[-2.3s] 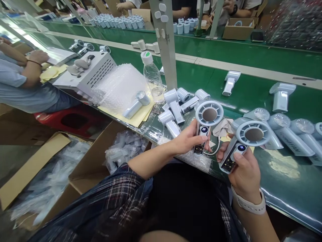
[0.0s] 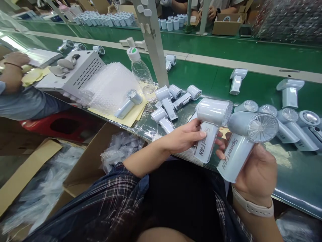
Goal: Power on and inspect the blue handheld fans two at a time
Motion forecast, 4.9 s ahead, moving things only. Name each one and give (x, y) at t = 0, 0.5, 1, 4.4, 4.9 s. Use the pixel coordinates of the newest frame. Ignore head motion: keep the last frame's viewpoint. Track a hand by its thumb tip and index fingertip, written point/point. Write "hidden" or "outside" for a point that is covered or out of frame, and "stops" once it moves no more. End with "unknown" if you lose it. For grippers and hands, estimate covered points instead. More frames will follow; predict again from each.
light blue handheld fan: (210, 126) (216, 129) (217, 129) (219, 121) (214, 128)
light blue handheld fan: (244, 140) (249, 141) (252, 147) hidden hidden
left hand: (210, 133)/(214, 125) (208, 145)/(206, 127) (215, 151)/(215, 126) (213, 145)/(218, 120) unknown
right hand: (257, 136)/(235, 133) (246, 135)/(235, 133) (259, 149)/(250, 131) unknown

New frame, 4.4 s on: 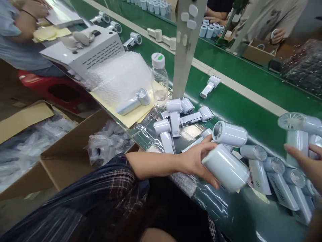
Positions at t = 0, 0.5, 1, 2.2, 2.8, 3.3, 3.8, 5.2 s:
light blue handheld fan: (225, 167) (218, 173) (210, 180) (200, 182) (286, 215) hidden hidden hidden
light blue handheld fan: (200, 141) (200, 141) (200, 141) (200, 141) (200, 141) (204, 138) (208, 130) (156, 139)
light blue handheld fan: (210, 86) (210, 86) (210, 86) (210, 86) (210, 86) (210, 86) (210, 86) (180, 117)

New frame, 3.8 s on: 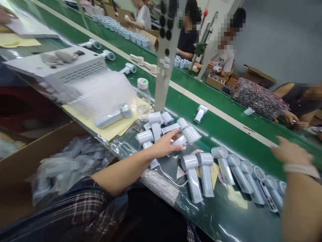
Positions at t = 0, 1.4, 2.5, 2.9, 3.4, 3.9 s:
light blue handheld fan: (185, 137) (143, 143) (156, 152) (149, 151) (153, 158) (165, 151)
light blue handheld fan: (201, 113) (164, 126) (183, 142) (180, 144) (180, 147) (200, 169)
left hand: (183, 148)/(182, 133) (135, 147)/(162, 135) (137, 151)/(170, 160) (127, 144)/(162, 160) (131, 153)/(165, 159) (161, 160)/(173, 154)
right hand: (249, 125)/(249, 126) (187, 172)/(190, 175) (164, 186)/(160, 195) (167, 185)/(163, 202) (171, 189)/(167, 199) (177, 190)/(185, 172)

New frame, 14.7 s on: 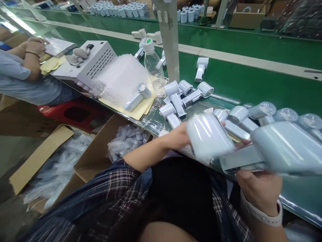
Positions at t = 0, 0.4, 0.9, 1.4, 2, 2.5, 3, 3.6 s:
light blue handheld fan: (209, 139) (205, 121) (201, 119) (202, 121) (202, 121) (203, 122) (202, 123) (209, 130)
light blue handheld fan: (274, 151) (247, 133) (231, 133) (233, 135) (229, 133) (234, 132) (228, 133) (238, 132)
left hand: (206, 138)/(213, 126) (210, 146)/(208, 125) (205, 141)/(201, 124) (207, 140)/(203, 126) (204, 137)/(202, 127) (208, 134)/(203, 124) (201, 121)/(202, 123) (212, 147)/(216, 135)
right hand: (230, 155)/(232, 146) (231, 144)/(231, 136) (219, 144)/(222, 136) (223, 144)/(222, 138) (222, 140)/(218, 136) (227, 139)/(224, 135) (236, 137)/(220, 135) (242, 134)/(226, 136)

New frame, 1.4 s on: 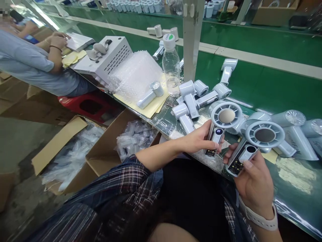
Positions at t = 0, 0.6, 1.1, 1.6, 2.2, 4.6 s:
light blue handheld fan: (220, 126) (220, 126) (220, 127) (220, 128) (230, 137) (186, 93)
light blue handheld fan: (254, 145) (250, 142) (256, 142) (248, 142) (264, 143) hidden
left hand: (227, 148)/(219, 131) (223, 144)/(218, 132) (227, 142)/(219, 129) (221, 126)/(218, 128) (237, 158)/(236, 143) (182, 83)/(175, 59)
right hand: (241, 153)/(240, 145) (241, 148)/(235, 144) (247, 148)/(243, 143) (258, 147)/(237, 142) (269, 145)/(248, 146) unknown

